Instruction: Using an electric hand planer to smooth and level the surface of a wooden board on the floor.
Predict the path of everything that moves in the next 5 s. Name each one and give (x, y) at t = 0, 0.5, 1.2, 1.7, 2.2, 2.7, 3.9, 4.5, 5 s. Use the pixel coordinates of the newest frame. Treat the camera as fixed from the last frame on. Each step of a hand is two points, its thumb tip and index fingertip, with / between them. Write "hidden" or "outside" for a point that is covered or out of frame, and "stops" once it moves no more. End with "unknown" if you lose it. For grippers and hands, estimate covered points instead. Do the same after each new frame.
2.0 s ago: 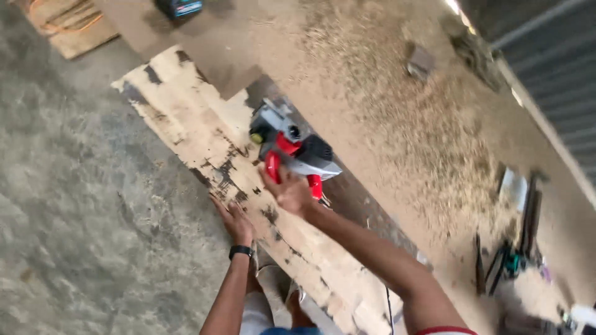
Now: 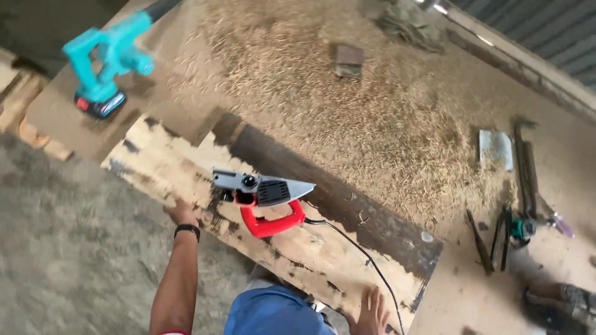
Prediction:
red and grey electric hand planer: (263, 196) (263, 196) (333, 216) (463, 303) (467, 314) (458, 311) (431, 288) (407, 270) (380, 257)
notched wooden board with dark patches: (275, 223) (284, 238) (268, 218) (314, 241) (328, 250) (331, 252) (322, 250) (312, 245) (312, 243)
left hand: (177, 198)/(164, 209) (258, 252)/(255, 253) (272, 257)/(252, 264) (313, 281)/(304, 287) (322, 280)/(303, 291) (321, 281)/(305, 289) (323, 281)/(302, 289) (320, 277)/(299, 287) (323, 279)/(304, 286)
right hand: (340, 307)/(366, 283) (280, 253)/(268, 233) (334, 249)/(317, 229) (475, 311)/(466, 287) (477, 321)/(470, 303) (472, 318)/(465, 301) (441, 293)/(434, 278) (411, 270)/(406, 258) (381, 255)/(377, 244)

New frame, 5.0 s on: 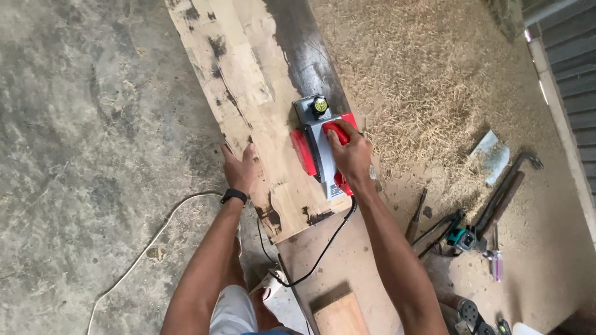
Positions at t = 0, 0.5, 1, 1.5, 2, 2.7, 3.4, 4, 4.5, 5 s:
red and grey electric hand planer: (322, 145) (313, 115) (302, 83) (294, 55) (282, 21) outside outside outside outside outside
notched wooden board with dark patches: (265, 98) (257, 83) (251, 67) (240, 45) (242, 49) (232, 27) (234, 12) (227, 5) (230, 14) (226, 22)
left hand: (252, 146)/(229, 145) (251, 146)/(228, 147) (251, 145)/(225, 148) (193, 46)/(168, 54) (194, 15)/(168, 27) (190, 6)/(163, 21) (194, 6)/(171, 21) (194, 3)/(169, 26) (198, 24)/(170, 40) (199, 28)/(178, 42)
right hand: (326, 134)/(330, 123) (315, 102)/(319, 92) (304, 64)/(309, 54) (299, 36)/(304, 28) (288, 3)/outside outside outside outside outside outside

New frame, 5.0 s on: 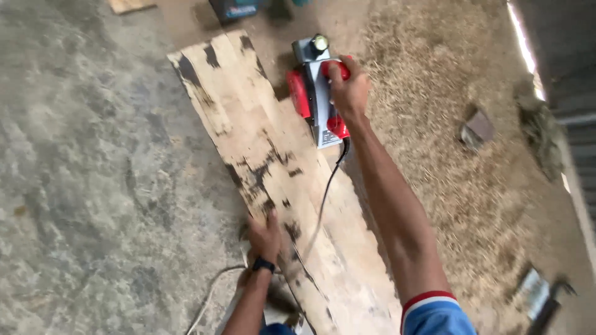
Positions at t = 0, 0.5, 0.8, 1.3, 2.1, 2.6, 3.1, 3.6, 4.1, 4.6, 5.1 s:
red and grey electric hand planer: (318, 92) (456, 309) outside outside outside outside outside outside outside outside (398, 306)
notched wooden board with dark patches: (298, 205) (307, 223) (327, 242) (345, 275) (335, 288) (334, 284) (328, 272) (326, 270) (317, 250) (314, 241) (312, 233)
left hand: (272, 211)/(247, 212) (301, 266)/(263, 260) (348, 334)/(303, 328) outside outside outside/(294, 332) (312, 331)/(290, 325) (316, 334)/(291, 324) (262, 281)/(239, 275) (283, 243)/(245, 239) (283, 241)/(247, 236)
right hand: (332, 63)/(336, 57) (475, 307)/(487, 291) outside outside outside outside outside outside outside outside/(418, 324) (403, 303)/(405, 288)

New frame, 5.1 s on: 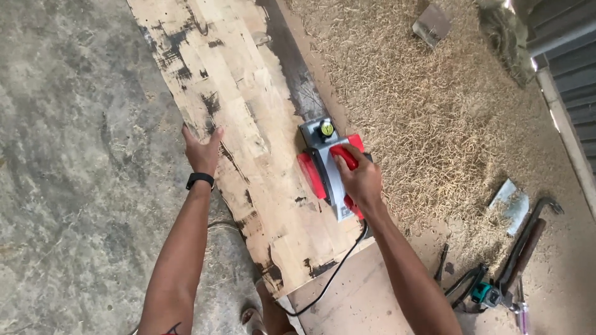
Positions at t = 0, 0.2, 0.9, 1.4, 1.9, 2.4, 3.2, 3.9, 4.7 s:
red and grey electric hand planer: (330, 167) (322, 156) (309, 121) (292, 84) (277, 37) outside outside outside (317, 23)
notched wooden board with dark patches: (254, 126) (253, 124) (252, 118) (244, 108) (242, 107) (237, 101) (237, 89) (228, 71) (231, 86)
left hand: (221, 129)/(185, 126) (221, 129)/(185, 127) (221, 128)/(185, 126) (219, 122)/(183, 123) outside/(119, 3) outside/(116, 4) outside/(122, 8) outside/(122, 6) (148, 14)/(118, 9)
right hand: (333, 162)/(336, 149) (326, 147)/(329, 134) (310, 107)/(315, 96) (291, 66)/(297, 56) (280, 30)/(286, 23) outside outside outside (336, 13)/outside

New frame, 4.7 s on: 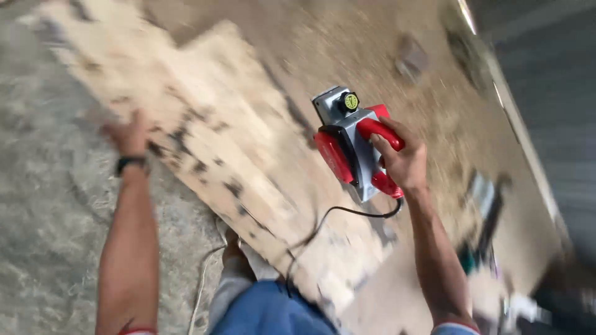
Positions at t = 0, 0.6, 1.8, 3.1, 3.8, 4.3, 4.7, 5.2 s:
red and grey electric hand planer: (354, 145) (435, 300) (408, 310) (386, 275) (372, 250) (366, 231) (355, 214) (342, 193)
notched wooden board with dark patches: (242, 158) (271, 182) (277, 211) (277, 214) (271, 209) (257, 189) (260, 192) (262, 192)
left hand: (139, 109)/(103, 110) (316, 285)/(297, 281) (280, 257)/(241, 264) (285, 264)/(245, 269) (289, 267)/(247, 271) (209, 193)/(176, 204) (215, 181)/(177, 196) (218, 184)/(179, 198)
right hand: (372, 139)/(380, 120) (440, 297)/(447, 283) (416, 309)/(415, 295) (391, 268)/(392, 257) (375, 241)/(375, 229) (372, 224)/(371, 211) (360, 209)/(360, 196) (347, 187)/(346, 174)

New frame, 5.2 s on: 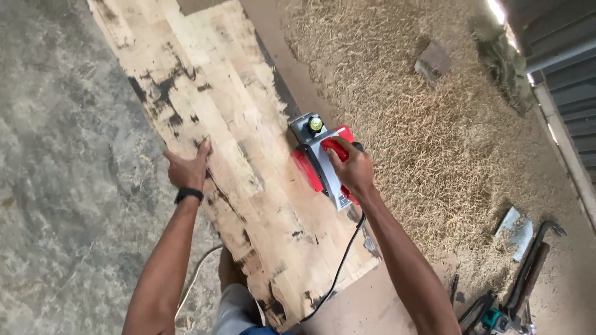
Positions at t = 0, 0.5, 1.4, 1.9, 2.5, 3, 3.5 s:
red and grey electric hand planer: (322, 160) (299, 132) (292, 126) (276, 91) (248, 34) outside outside
notched wooden board with dark patches: (249, 158) (243, 147) (232, 139) (234, 134) (221, 111) (212, 100) (205, 95)
left hand: (207, 142)/(169, 150) (196, 154)/(175, 155) (96, 167)/(107, 162) (137, 50)/(115, 67) (129, 51)/(121, 64) (130, 53)/(123, 64) (130, 47)/(108, 64)
right hand: (327, 153)/(329, 140) (305, 123)/(306, 112) (296, 115)/(299, 104) (284, 89)/(287, 77) (251, 27)/(255, 17) outside outside

